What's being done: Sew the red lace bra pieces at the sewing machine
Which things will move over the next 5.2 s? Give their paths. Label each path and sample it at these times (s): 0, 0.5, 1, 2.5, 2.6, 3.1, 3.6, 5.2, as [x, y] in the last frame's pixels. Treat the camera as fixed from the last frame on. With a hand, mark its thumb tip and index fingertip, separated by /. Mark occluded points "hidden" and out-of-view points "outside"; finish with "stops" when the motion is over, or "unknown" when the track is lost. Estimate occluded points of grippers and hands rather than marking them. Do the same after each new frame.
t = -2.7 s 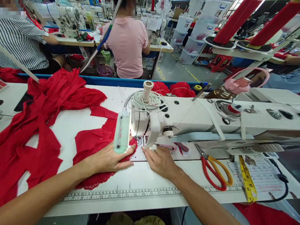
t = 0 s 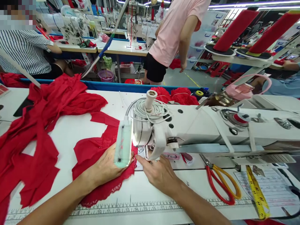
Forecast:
left hand: [130, 158]/[132, 159] [129, 157]/[132, 161] [128, 158]/[131, 163] [130, 156]/[131, 157] [130, 155]/[131, 155] [129, 156]/[135, 156] [128, 161]/[136, 157] [125, 158]/[137, 153]

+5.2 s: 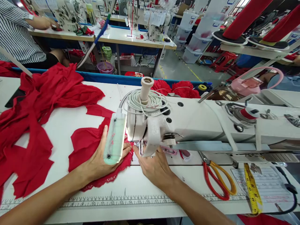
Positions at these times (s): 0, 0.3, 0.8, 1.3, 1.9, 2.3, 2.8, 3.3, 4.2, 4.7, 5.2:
red lace bra: [95, 148] [95, 145] [96, 144] [96, 142] [84, 154] [70, 170] outside [113, 186] [118, 172] [125, 170] [129, 165]
right hand: [144, 154]/[134, 145] [144, 152]/[139, 154] [146, 154]/[145, 162] [152, 149]/[145, 138] [146, 148]/[144, 154] [117, 170]/[103, 166] unknown

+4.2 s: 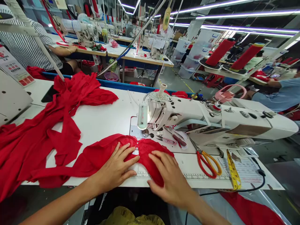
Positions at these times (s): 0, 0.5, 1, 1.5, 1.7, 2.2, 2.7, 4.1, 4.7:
red lace bra: [134, 152] [140, 149] [142, 148] [142, 145] [142, 145] [143, 146] [142, 147] [141, 147] [144, 148]
left hand: [133, 170]/[140, 158] [142, 177]/[149, 158] [141, 178]/[150, 159] [137, 158]/[144, 151] [139, 154]/[146, 151] [140, 156]/[145, 150] [138, 154]/[142, 143] [136, 157]/[137, 139] [138, 153]/[141, 136]
right hand: [155, 170]/[151, 154] [175, 161]/[165, 154] [151, 156]/[147, 148] [155, 153]/[148, 150] [151, 153]/[145, 153] [160, 151]/[158, 154] [155, 153]/[149, 146] [146, 157]/[145, 140] [158, 140]/[157, 138]

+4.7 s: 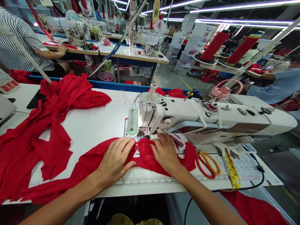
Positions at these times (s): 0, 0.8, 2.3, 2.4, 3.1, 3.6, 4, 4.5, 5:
red lace bra: [138, 153] [130, 168] [134, 163] [132, 163] [126, 168] [124, 169] [125, 169] [123, 169] [123, 171]
awl with dark red handle: [177, 140] [177, 140] hidden hidden [140, 165] [134, 164] [134, 164] [133, 162] [140, 164]
left hand: [133, 159]/[135, 141] [116, 161]/[125, 155] [116, 147]/[125, 151] [117, 148]/[124, 153] [118, 154]/[122, 159] [119, 155]/[122, 157] [118, 156]/[122, 157] [127, 155]/[129, 158] [123, 159]/[131, 161]
right hand: [154, 143]/[152, 142] [147, 160]/[141, 157] [172, 137]/[170, 137] [173, 135]/[173, 138] [150, 172]/[144, 165] [140, 172]/[133, 170] [138, 171]/[132, 169] [135, 166]/[128, 169] [142, 167]/[136, 176]

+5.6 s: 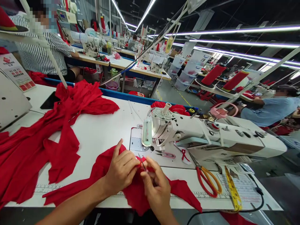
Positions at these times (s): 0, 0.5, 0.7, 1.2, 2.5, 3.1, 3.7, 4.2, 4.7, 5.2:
red lace bra: [136, 182] [138, 185] [140, 181] [140, 185] [141, 189] [138, 188] [142, 188] [143, 189] [143, 188] [138, 187]
awl with dark red handle: [147, 171] [150, 173] [182, 169] hidden [146, 177] [144, 177] [159, 168] [157, 171] [176, 170] [163, 174]
left hand: [137, 161]/[139, 167] [134, 167]/[140, 170] [133, 159]/[138, 162] [135, 164]/[139, 167] [137, 173]/[139, 175] [135, 172]/[137, 174] [136, 172]/[137, 176] [138, 171]/[139, 173] [136, 165]/[138, 168] [136, 157]/[136, 164]
right hand: [146, 170]/[147, 157] [154, 171]/[148, 166] [179, 172]/[174, 167] [153, 168]/[146, 159] [148, 176]/[148, 195] [146, 178]/[147, 196] [158, 171]/[152, 182] [149, 168]/[149, 175] [167, 168]/[162, 167] [150, 160]/[148, 165]

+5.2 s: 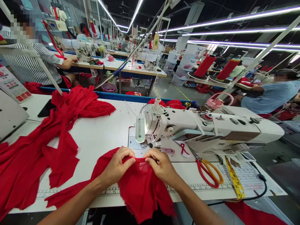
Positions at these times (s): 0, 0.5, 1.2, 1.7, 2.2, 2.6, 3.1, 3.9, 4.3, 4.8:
red lace bra: [136, 184] [135, 185] [134, 188] [130, 189] [126, 185] [127, 184] [126, 184] [133, 192] stops
awl with dark red handle: [161, 169] [147, 175] [145, 167] [156, 158] [154, 163] [153, 166] [151, 171] hidden hidden hidden
pink thread snips: [166, 151] [166, 151] [166, 151] [166, 151] [163, 151] [153, 158] [146, 162] [152, 167] [151, 166] [147, 165]
left hand: [133, 155]/[133, 163] [135, 158]/[136, 164] [136, 167]/[134, 169] [137, 165]/[135, 168] [135, 154]/[132, 160] [134, 151]/[132, 157] [134, 151]/[132, 157] [138, 170]/[141, 166] [137, 158]/[134, 167] [140, 168]/[139, 169]
right hand: [147, 157]/[146, 162] [142, 162]/[138, 164] [145, 161]/[143, 165] [143, 159]/[144, 160] [165, 152]/[161, 148] [159, 163]/[153, 161] [144, 162]/[147, 169] [147, 171]/[157, 174] [145, 167]/[147, 170] [144, 168]/[148, 171]

